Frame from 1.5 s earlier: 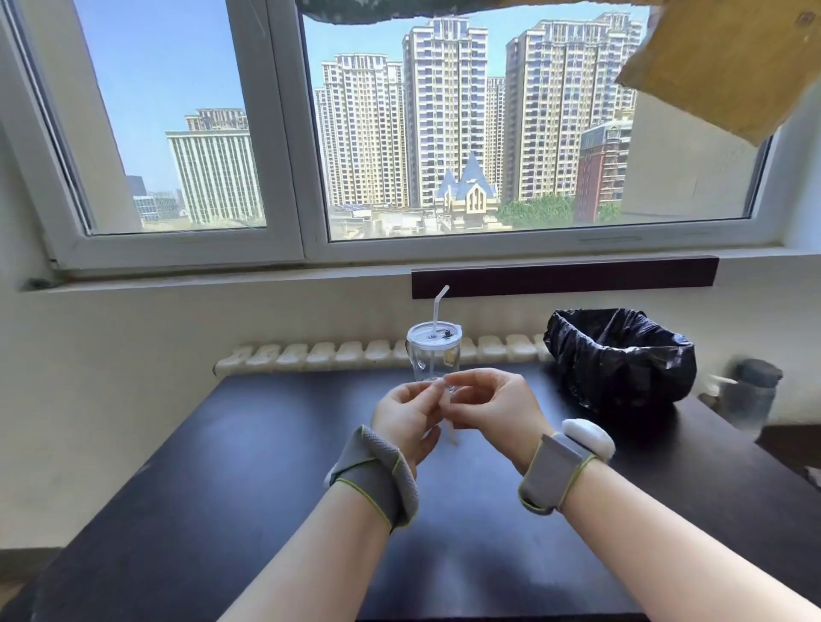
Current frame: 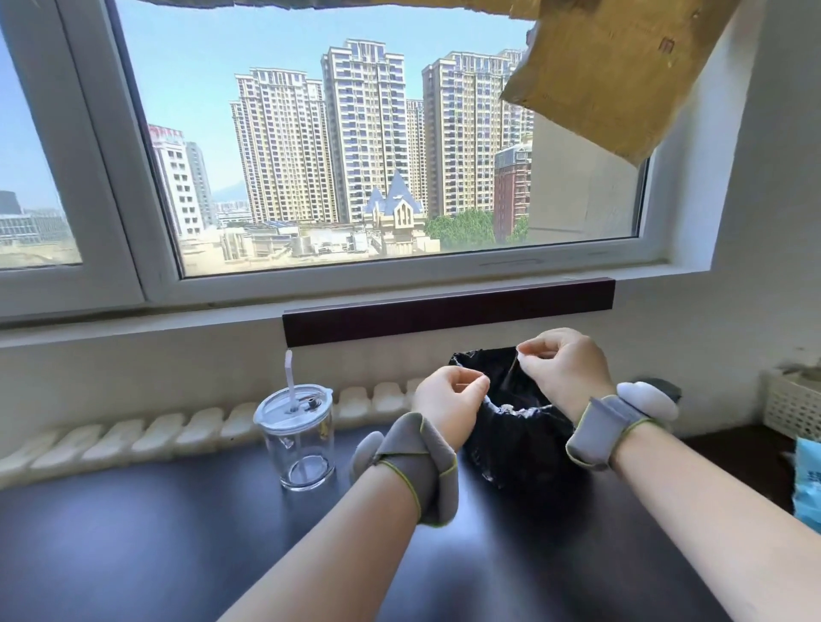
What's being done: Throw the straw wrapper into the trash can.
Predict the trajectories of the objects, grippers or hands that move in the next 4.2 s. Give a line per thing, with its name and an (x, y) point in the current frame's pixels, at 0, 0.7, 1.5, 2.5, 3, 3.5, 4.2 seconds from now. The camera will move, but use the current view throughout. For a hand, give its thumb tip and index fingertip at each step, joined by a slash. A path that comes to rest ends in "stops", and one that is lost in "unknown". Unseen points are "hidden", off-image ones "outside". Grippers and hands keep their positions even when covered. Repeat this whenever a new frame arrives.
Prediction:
left hand: (485, 374)/(489, 377) (463, 390)/(468, 387) (275, 451)/(283, 440) (268, 410)/(279, 422) (308, 442)/(278, 433) (288, 467)/(283, 407) (290, 472)/(287, 414)
right hand: (521, 353)/(516, 352) (501, 376)/(475, 372) (310, 453)/(312, 446) (314, 462)/(335, 418) (295, 474)/(327, 425) (289, 470)/(324, 424) (306, 465)/(328, 430)

